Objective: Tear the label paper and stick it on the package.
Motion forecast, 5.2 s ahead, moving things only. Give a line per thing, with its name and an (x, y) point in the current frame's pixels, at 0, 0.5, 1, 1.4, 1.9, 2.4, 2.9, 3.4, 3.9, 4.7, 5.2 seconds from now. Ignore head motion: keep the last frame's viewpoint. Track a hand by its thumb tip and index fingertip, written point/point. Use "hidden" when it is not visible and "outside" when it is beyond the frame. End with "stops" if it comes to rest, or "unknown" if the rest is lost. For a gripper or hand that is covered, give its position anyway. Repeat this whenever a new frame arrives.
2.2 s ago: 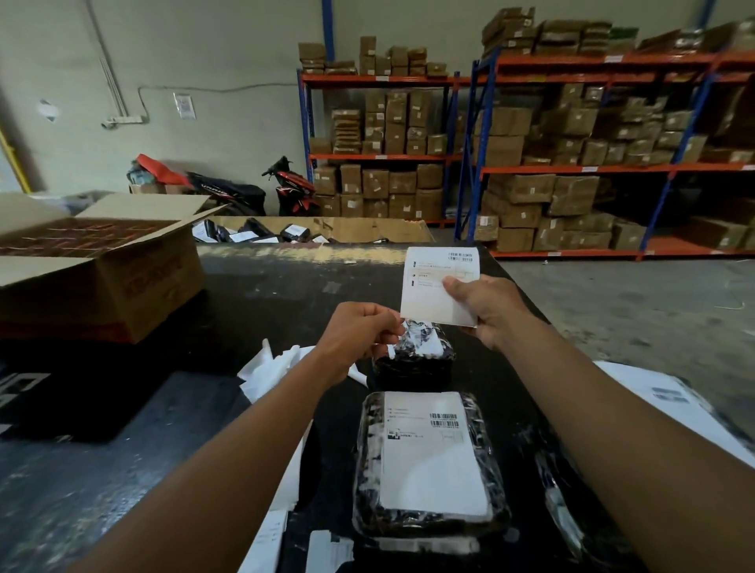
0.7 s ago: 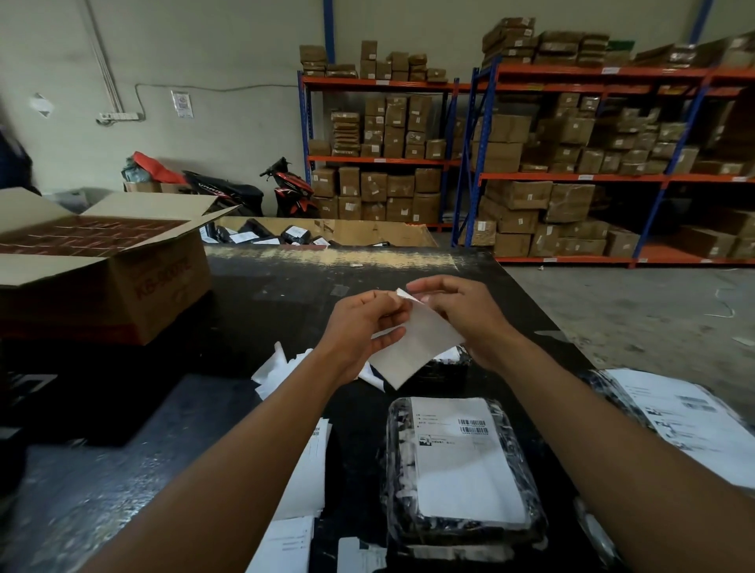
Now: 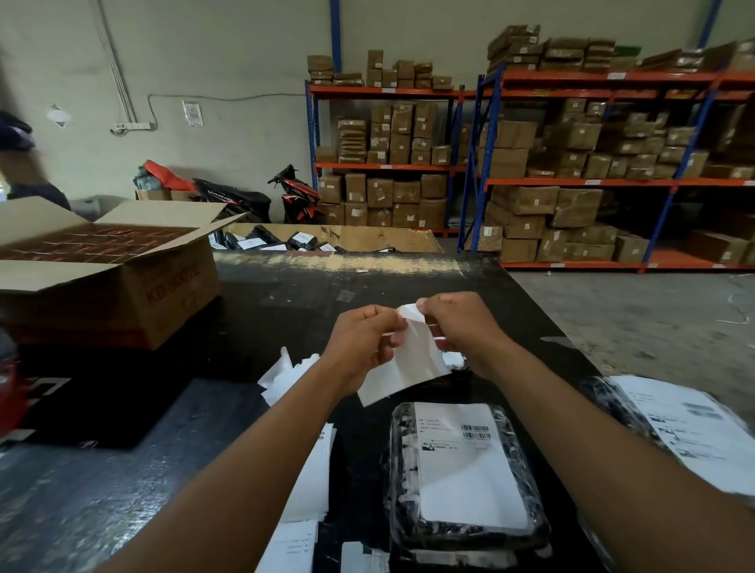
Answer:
white shipping label: (405, 358) (380, 319) (405, 305) (426, 311) (413, 297) (410, 274) (387, 296) (376, 291) (372, 272) (431, 313) (428, 332)
white label backing paper: hidden hidden hidden (363, 316) (313, 310) (313, 340) (313, 381) stops
left hand: (400, 323)/(404, 326) (403, 312)/(400, 318) (374, 310)/(377, 313) (325, 305)/(327, 311) (259, 322)/(258, 323) (293, 331)/(294, 335) (304, 353)/(296, 345) (367, 264)/(365, 283) (368, 275)/(361, 262) (406, 310)/(405, 309) (406, 328)/(390, 319)
right hand: (417, 300)/(415, 319) (427, 313)/(417, 314) (458, 315)/(447, 312) (476, 312)/(466, 312) (466, 302)/(455, 298) (433, 265)/(431, 260) (411, 283)/(399, 283) (382, 270)/(384, 279) (393, 276)/(393, 282) (452, 312)/(449, 311) (443, 331)/(465, 317)

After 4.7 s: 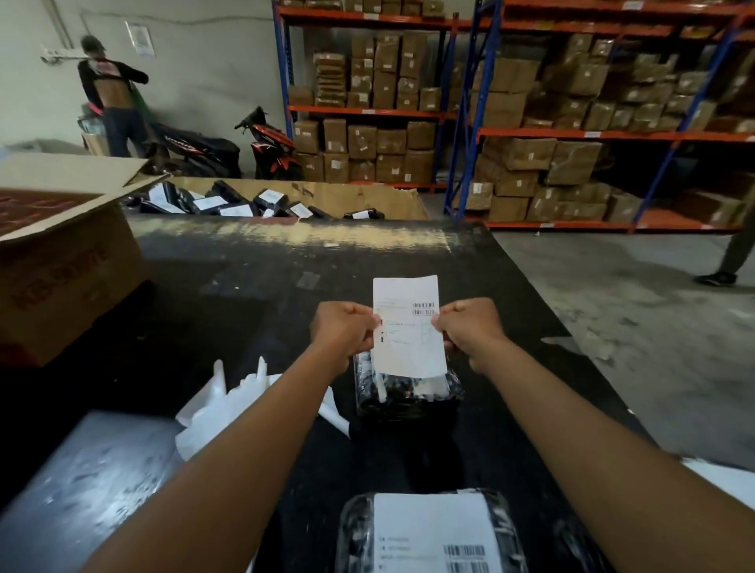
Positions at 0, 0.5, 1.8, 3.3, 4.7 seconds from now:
white shipping label: (408, 326) (405, 346) (405, 360) stops
left hand: (375, 321)/(374, 319) (376, 340)/(355, 330) (378, 353)/(348, 343) (376, 361)/(388, 343) (377, 363)/(387, 342)
right hand: (437, 323)/(433, 324) (424, 343)/(454, 322) (423, 356)/(457, 345) (416, 332)/(407, 324) (444, 360)/(443, 355)

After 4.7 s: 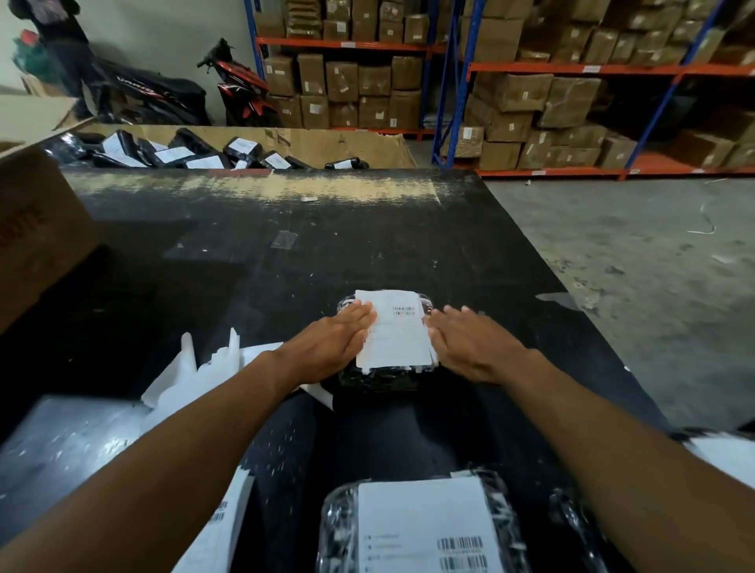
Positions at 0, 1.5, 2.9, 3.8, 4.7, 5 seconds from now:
white shipping label: (394, 328) (384, 318) (380, 312) (379, 317) stops
left hand: (363, 331)/(372, 307) (356, 322)/(364, 300) (374, 381)/(375, 344) (346, 324)/(357, 296) (348, 280)/(342, 296) (335, 290)/(343, 295)
right hand: (435, 326)/(434, 319) (427, 362)/(415, 325) (396, 333)/(393, 304) stops

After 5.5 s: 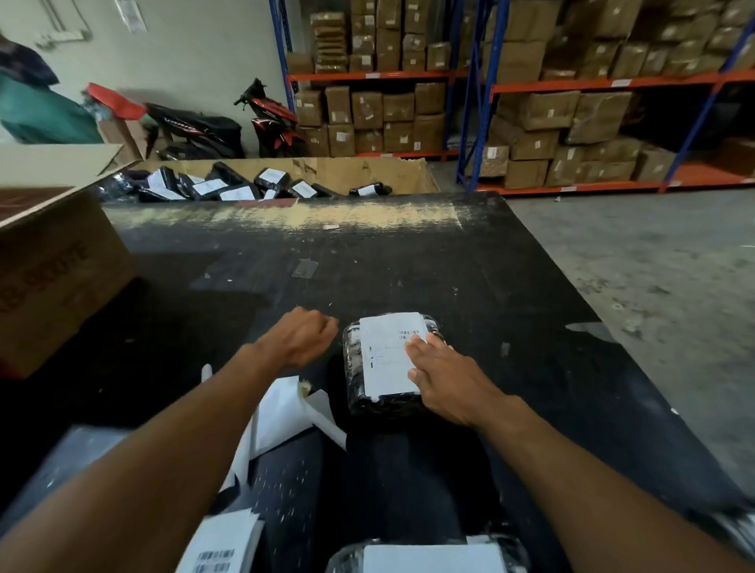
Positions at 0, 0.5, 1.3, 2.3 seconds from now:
white shipping label: (394, 353) (399, 354) (410, 294) outside
black plastic-wrapped package: (393, 365) (398, 368) (404, 314) outside
left hand: (335, 316)/(315, 340) (384, 355)/(357, 328) (383, 292)/(363, 294) outside
right hand: (413, 366)/(408, 335) (414, 368)/(431, 349) (421, 301)/(449, 310) outside

